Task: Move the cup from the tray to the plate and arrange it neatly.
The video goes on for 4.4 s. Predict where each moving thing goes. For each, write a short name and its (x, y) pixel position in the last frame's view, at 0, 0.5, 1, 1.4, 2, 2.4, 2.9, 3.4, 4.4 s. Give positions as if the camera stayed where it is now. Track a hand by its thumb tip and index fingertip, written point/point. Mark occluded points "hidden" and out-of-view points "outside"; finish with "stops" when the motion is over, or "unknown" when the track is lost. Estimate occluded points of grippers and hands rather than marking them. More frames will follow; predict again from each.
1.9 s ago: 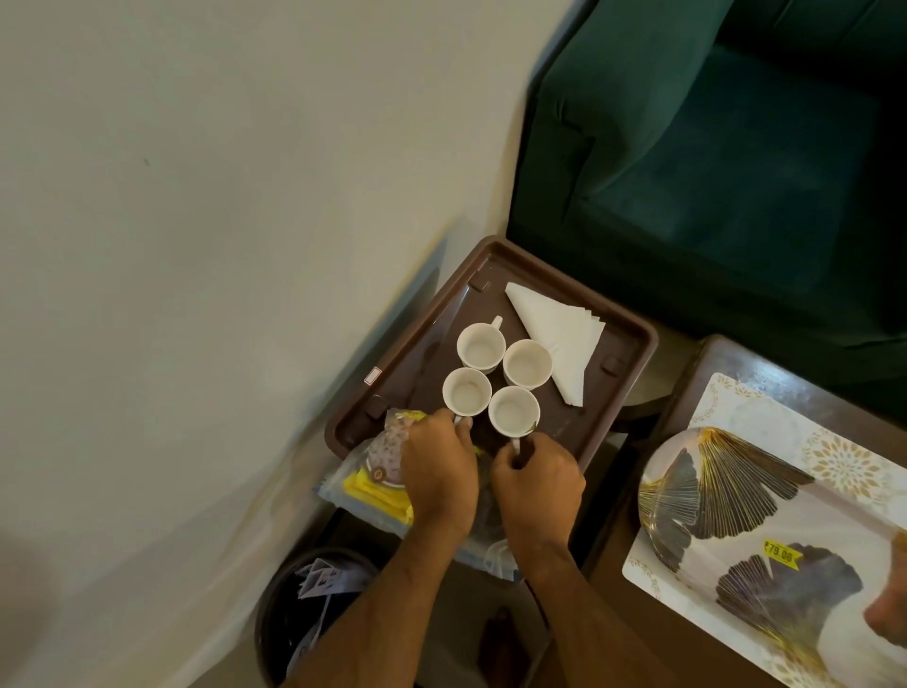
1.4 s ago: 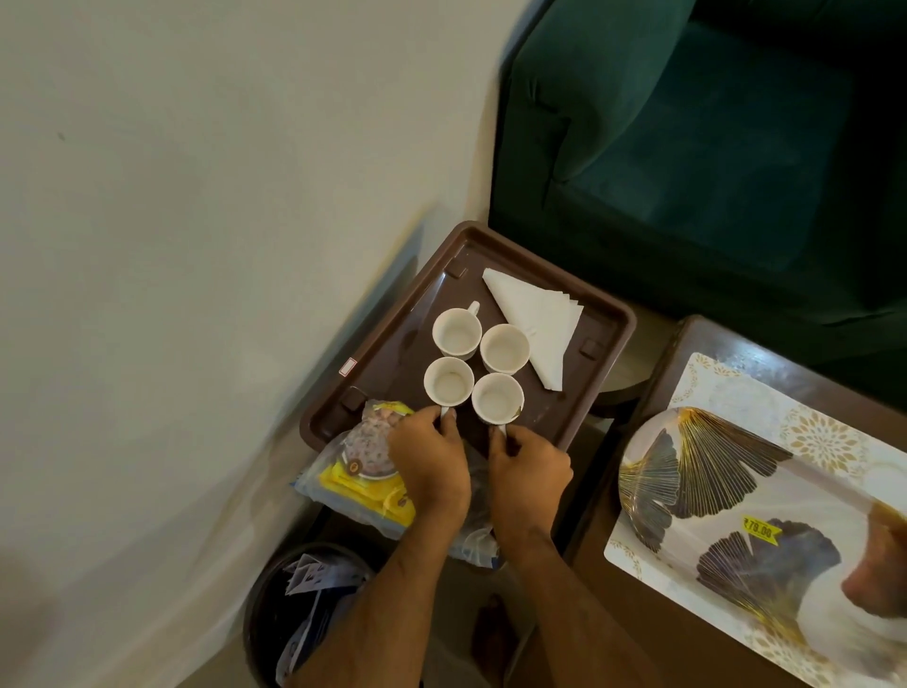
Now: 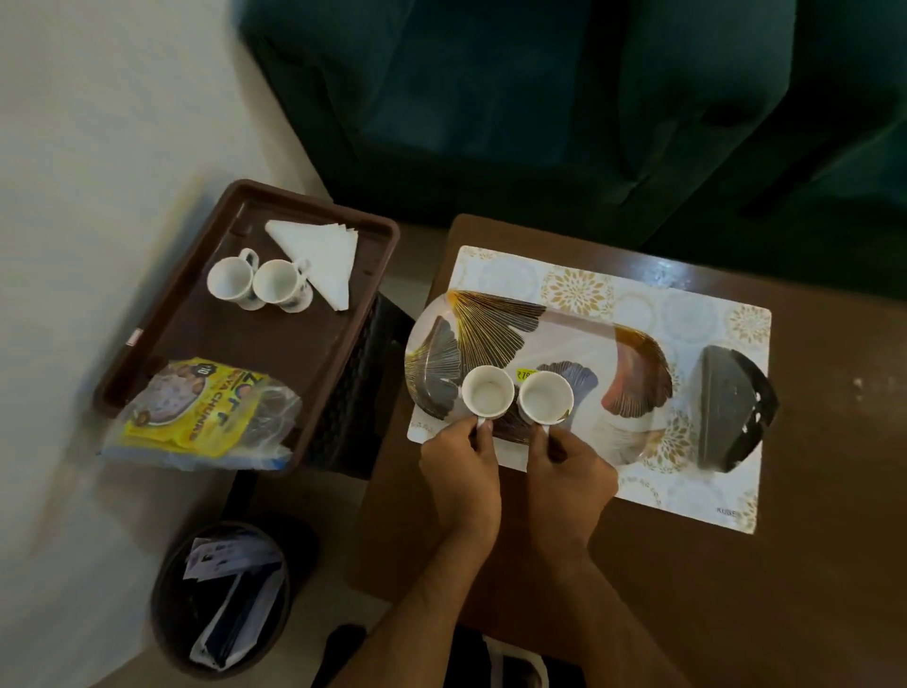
small white cup: (232, 279) (232, 279) (232, 279) (232, 279) (232, 279) (232, 279) (232, 279) (235, 275) (262, 289)
small white cup: (281, 284) (281, 284) (281, 284) (281, 284) (281, 284) (281, 284) (281, 284) (279, 283) (306, 281)
left hand: (483, 419)/(485, 419) (491, 424)/(491, 427) (494, 423)/(491, 425) (506, 425)/(487, 421) (484, 382)/(446, 345) (394, 336)/(359, 302) (270, 286)/(238, 255) (248, 272)/(249, 255) (252, 308)/(258, 318)
right hand: (540, 426)/(533, 439) (544, 435)/(540, 448) (543, 440)/(544, 449) (543, 435)/(560, 441) (532, 373)/(560, 357) (449, 325)/(477, 300) (320, 275)/(341, 257) (302, 276)/(300, 262) (313, 305)/(315, 308)

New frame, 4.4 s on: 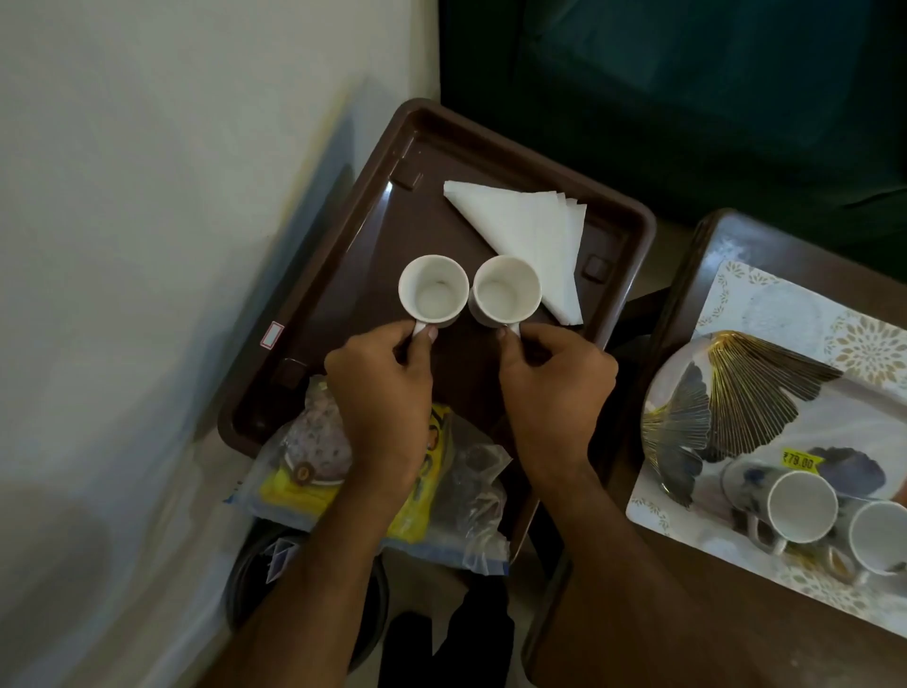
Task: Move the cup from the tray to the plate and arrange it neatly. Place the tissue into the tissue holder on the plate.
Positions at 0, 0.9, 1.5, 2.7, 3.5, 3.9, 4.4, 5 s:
small white cup: (434, 289) (717, 352) (740, 389) (758, 383) (759, 388) (769, 390) stops
small white cup: (506, 289) (816, 365) (824, 413) (829, 412) (830, 415) (840, 419) stops
left hand: (424, 319)/(426, 330) (700, 369)/(700, 349) (725, 365)/(727, 373) (772, 420)/(770, 348) (752, 432)/(776, 352) (778, 421)/(779, 348) (629, 326)/(616, 272) (434, 250)/(417, 232)
right hand: (508, 324)/(507, 325) (859, 395)/(855, 387) (877, 418)/(869, 405) (833, 452)/(859, 379) (825, 451)/(857, 379) (835, 440)/(882, 374) (723, 342)/(758, 286) (517, 239)/(529, 221)

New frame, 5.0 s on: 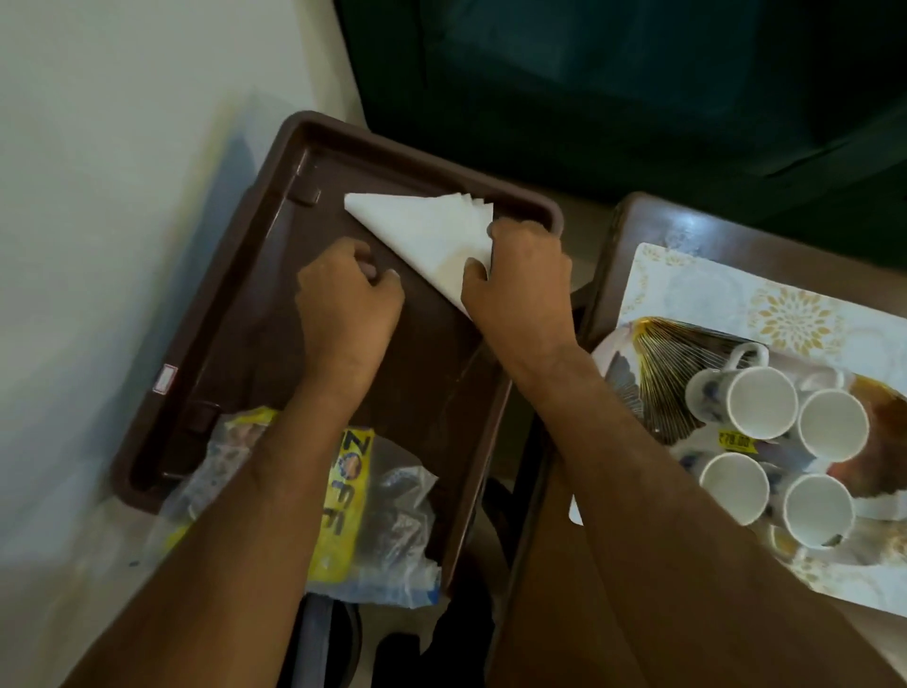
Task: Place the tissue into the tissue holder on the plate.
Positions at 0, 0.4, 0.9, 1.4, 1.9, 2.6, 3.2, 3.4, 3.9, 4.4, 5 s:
folded white tissues: (434, 236) (430, 233) (428, 237) (439, 243) (427, 244) (574, 309) (826, 393) (902, 421) outside outside outside
left hand: (388, 269)/(368, 249) (395, 254)/(378, 235) (406, 247)/(401, 236) (424, 252)/(421, 241) (398, 259)/(408, 235) (542, 307)/(553, 294) (797, 350)/(785, 338) (871, 369)/(867, 362) outside outside outside
right hand: (479, 252)/(492, 230) (460, 236)/(484, 231) (479, 243)/(481, 236) (471, 260)/(491, 229) (464, 254)/(469, 264) (621, 297)/(644, 265) (904, 405)/outside outside outside outside outside

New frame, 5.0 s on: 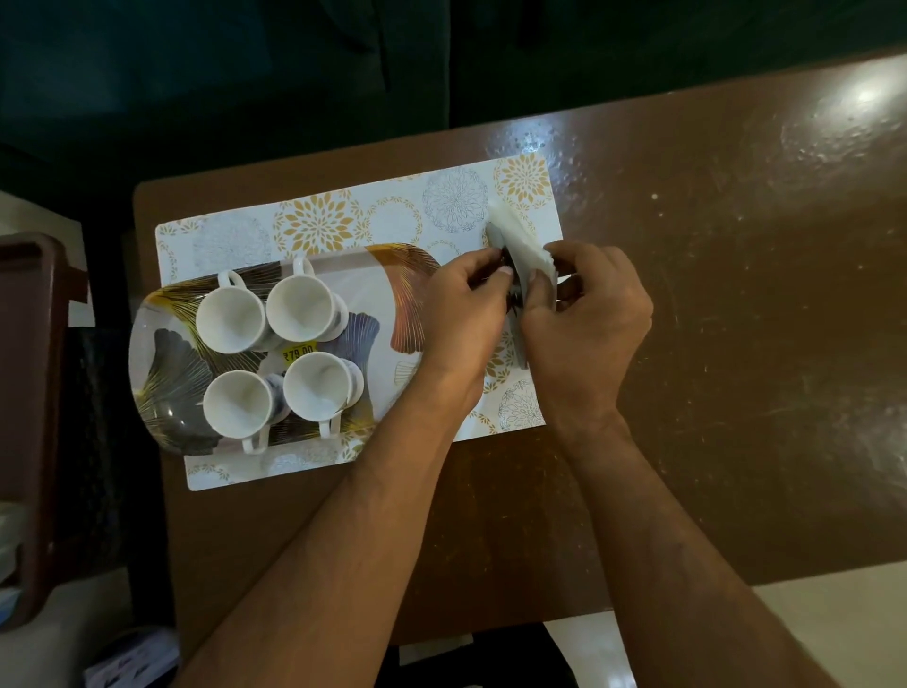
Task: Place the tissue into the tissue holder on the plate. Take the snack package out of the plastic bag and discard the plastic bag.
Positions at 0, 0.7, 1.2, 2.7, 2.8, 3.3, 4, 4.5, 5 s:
folded white tissues: (523, 250) (515, 271) (515, 271) hidden hidden hidden hidden hidden hidden
clear zip bag with blue seal: (10, 560) (10, 560) (10, 560) (91, 524) (85, 521) (93, 487) (84, 401) (99, 421) (88, 376)
left hand: (503, 273)/(500, 253) (470, 256)/(469, 237) (234, 301)/(205, 253) outside outside outside outside outside outside
right hand: (541, 269)/(552, 246) (528, 251)/(548, 230) (303, 280)/(336, 241) outside outside outside outside outside outside

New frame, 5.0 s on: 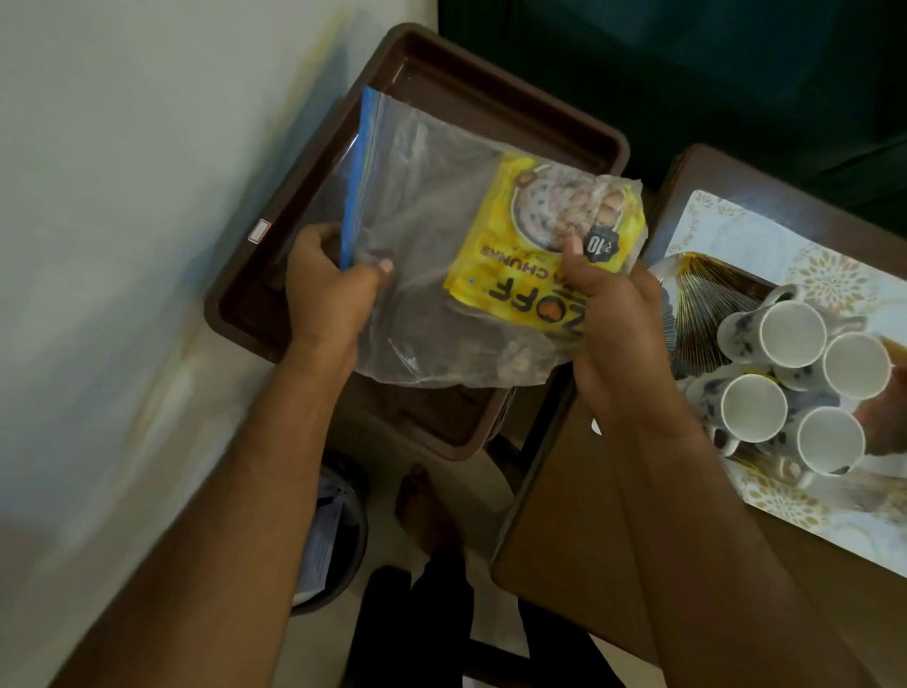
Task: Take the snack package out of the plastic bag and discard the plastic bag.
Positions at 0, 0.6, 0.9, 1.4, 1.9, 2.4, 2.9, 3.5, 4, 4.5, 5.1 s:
clear zip bag with blue seal: (475, 248) (481, 241) (470, 236) (476, 253) (474, 269) (460, 279) (488, 262) (477, 244) (465, 218) (485, 161) (476, 194)
yellow soya chunks packets: (544, 245) (521, 249) (504, 246) (507, 250) (498, 237) (482, 234) (498, 231) (492, 217) (466, 212) (470, 191) (466, 210)
left hand: (386, 261)/(353, 233) (463, 275)/(484, 303) (486, 303)/(418, 281) (468, 286)/(457, 254) (441, 290)/(389, 251) (401, 268)/(335, 241) (418, 264)/(350, 196) (402, 240)/(322, 171) (371, 197)/(331, 188) (376, 145)/(334, 151) (383, 162)/(336, 153)
right hand: (557, 253)/(566, 236) (535, 260)/(551, 256) (542, 253)/(539, 275) (552, 258)/(587, 283) (547, 261)/(568, 267) (538, 284)/(570, 233) (569, 219)/(611, 175) (600, 207)/(615, 162) (576, 207)/(588, 188) (621, 156)/(640, 142) (600, 195)/(605, 184)

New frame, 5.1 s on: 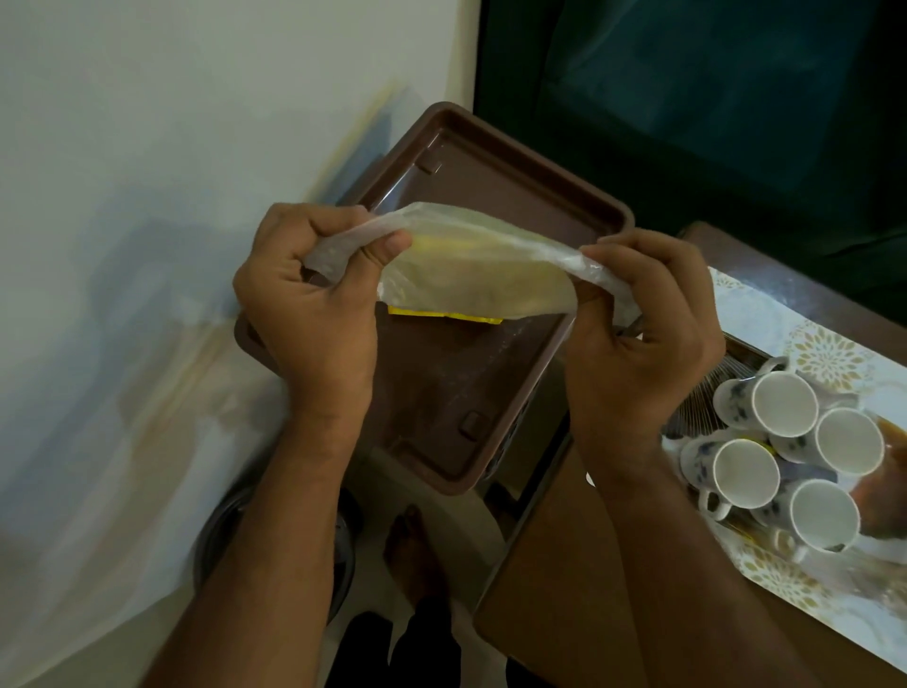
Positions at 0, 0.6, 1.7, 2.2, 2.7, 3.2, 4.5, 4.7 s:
clear zip bag with blue seal: (471, 262) (450, 278) (451, 236) (490, 246) (472, 176) (493, 178) (482, 187) (490, 194)
yellow soya chunks packets: (461, 275) (471, 272) (447, 286) (471, 285) (448, 260) (477, 272) (463, 298) (463, 298)
left hand: (403, 224)/(364, 214) (303, 246)/(309, 207) (316, 163)/(349, 225) (372, 219)/(377, 209) (342, 145)/(364, 200) (364, 147)/(385, 195) (372, 211)/(379, 168) (405, 257)/(367, 151)
right hand: (591, 267)/(596, 258) (582, 239)/(596, 214) (553, 295)/(590, 187) (587, 225)/(580, 211) (566, 172)/(584, 167) (597, 198)/(633, 184) (578, 234)/(583, 171) (560, 259)/(602, 168)

